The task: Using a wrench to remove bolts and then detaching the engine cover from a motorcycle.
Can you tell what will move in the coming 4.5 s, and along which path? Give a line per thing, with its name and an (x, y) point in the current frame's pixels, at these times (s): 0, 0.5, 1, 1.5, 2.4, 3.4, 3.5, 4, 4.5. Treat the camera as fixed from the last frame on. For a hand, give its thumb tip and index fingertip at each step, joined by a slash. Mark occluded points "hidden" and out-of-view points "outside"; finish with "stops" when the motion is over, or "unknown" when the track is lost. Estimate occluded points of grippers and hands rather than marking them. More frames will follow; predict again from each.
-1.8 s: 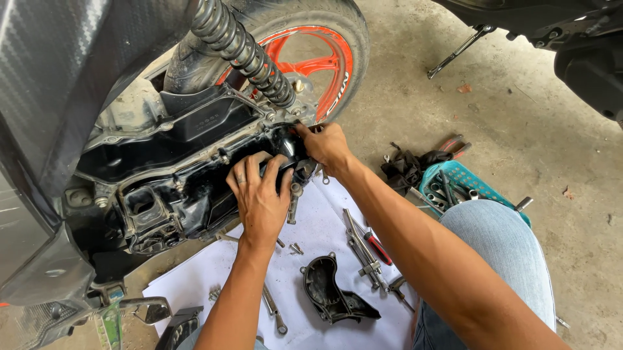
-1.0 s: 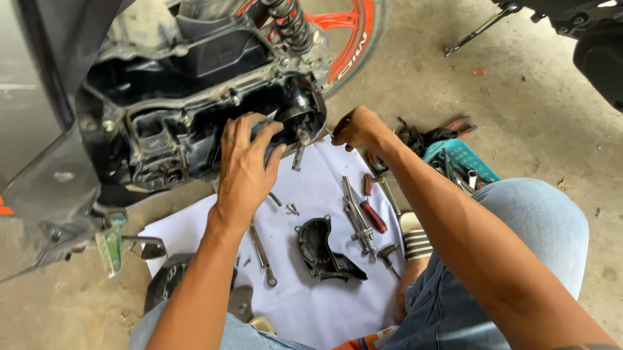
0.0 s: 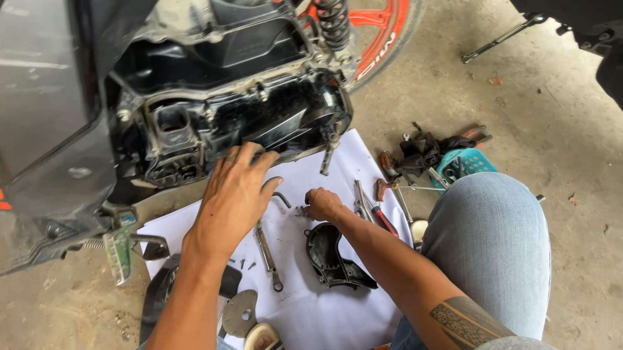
small silver wrench: hidden (337, 167) (329, 163) (321, 158) (338, 121) (333, 133) (330, 134) (325, 138) (325, 139)
left hand: (275, 184)/(275, 160) (277, 177)/(266, 134) (279, 180)/(265, 141) (291, 177)/(281, 137) (345, 193)/(344, 187) (312, 142)/(305, 153) (312, 141)/(306, 152) (317, 129)/(310, 146) (333, 127)/(330, 136)
right hand: (307, 207)/(309, 204) (331, 125)/(327, 130) (327, 122)/(327, 135) (322, 124)/(321, 132) (352, 107)/(336, 119) (340, 127)/(331, 135) (337, 128)/(328, 136) stops

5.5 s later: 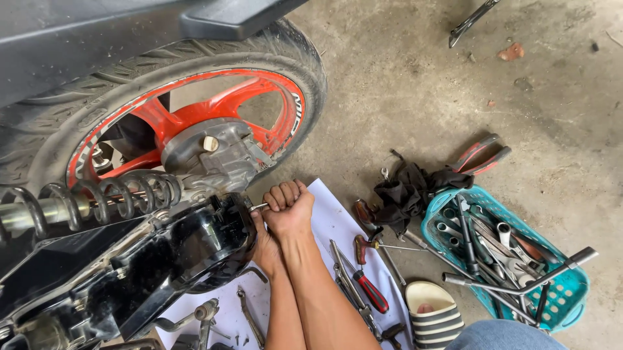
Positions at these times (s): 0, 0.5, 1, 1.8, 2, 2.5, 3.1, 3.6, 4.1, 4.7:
small silver wrench: (265, 205) (263, 208) (273, 203) (275, 212) (272, 211) (270, 210) (274, 200) (272, 207) (271, 197) (256, 193)
left hand: (255, 209)/(254, 215) (256, 204)/(256, 214) (253, 208)/(259, 212) (271, 218)/(272, 210) (270, 219)/(270, 210) (269, 213)/(261, 212) (268, 224)/(262, 205) (267, 232)/(261, 217) (266, 218)/(256, 207) (244, 193)/(250, 201)
right hand: (299, 178)/(302, 198) (298, 181)/(302, 200) (318, 179)/(295, 186) (327, 204)/(300, 195) (329, 184)/(302, 181) (320, 205)/(292, 190) (333, 189)/(295, 177) (328, 195)/(295, 184) (323, 191)/(304, 188) (238, 198)/(252, 207)

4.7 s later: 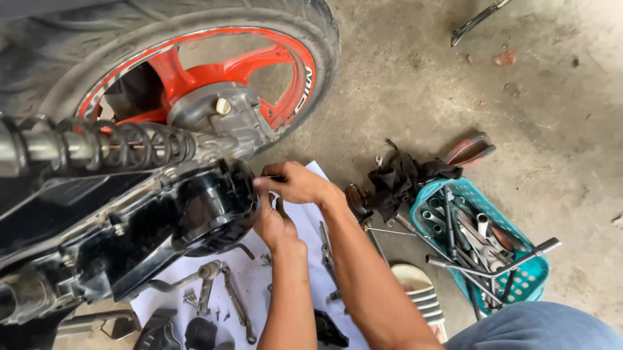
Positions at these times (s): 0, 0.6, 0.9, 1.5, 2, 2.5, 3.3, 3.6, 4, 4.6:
left hand: (259, 179)/(262, 187) (302, 216)/(297, 203) (230, 194)/(200, 195) (249, 173)/(171, 166) (248, 167)/(198, 161) (249, 159)/(194, 171) (238, 167)/(193, 169) (238, 165)/(196, 171) (235, 163)/(191, 172) (239, 158)/(191, 171)
right hand: (257, 182)/(267, 191) (262, 179)/(272, 182) (266, 177)/(274, 179) (260, 170)/(269, 180) (257, 169)/(270, 179) (256, 170)/(280, 176) (257, 168)/(288, 172) (254, 167)/(286, 168) (255, 165)/(283, 168) (262, 166)/(288, 171)

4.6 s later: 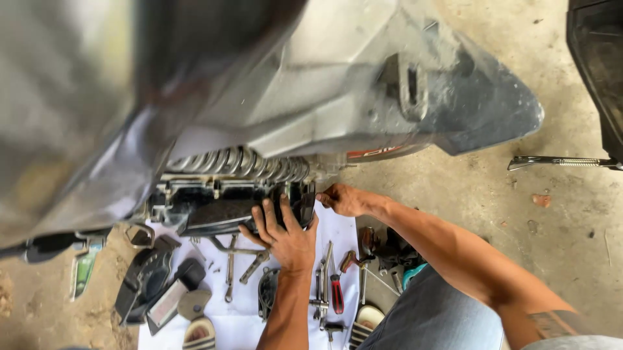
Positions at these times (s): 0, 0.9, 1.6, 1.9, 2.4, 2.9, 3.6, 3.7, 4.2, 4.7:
small silver wrench: hidden hidden (335, 199) (321, 178) (324, 171) (330, 173) (319, 170) stops
left hand: (318, 199)/(283, 191) (304, 209)/(290, 194) (306, 219)/(304, 200) (309, 182)/(313, 182) (316, 163)/(307, 167) (312, 155)/(308, 162) (300, 164)/(325, 161) (299, 165)/(324, 162) (297, 166)/(318, 164) (299, 169)/(303, 174)
right hand: (321, 193)/(336, 207) (315, 206)/(319, 200) (345, 202)/(343, 201) (337, 181)/(327, 182) (335, 167)/(327, 168) (343, 176)/(337, 175) (329, 170)/(330, 172) (326, 172)/(327, 172) (331, 173)/(325, 170) (320, 169)/(316, 168)

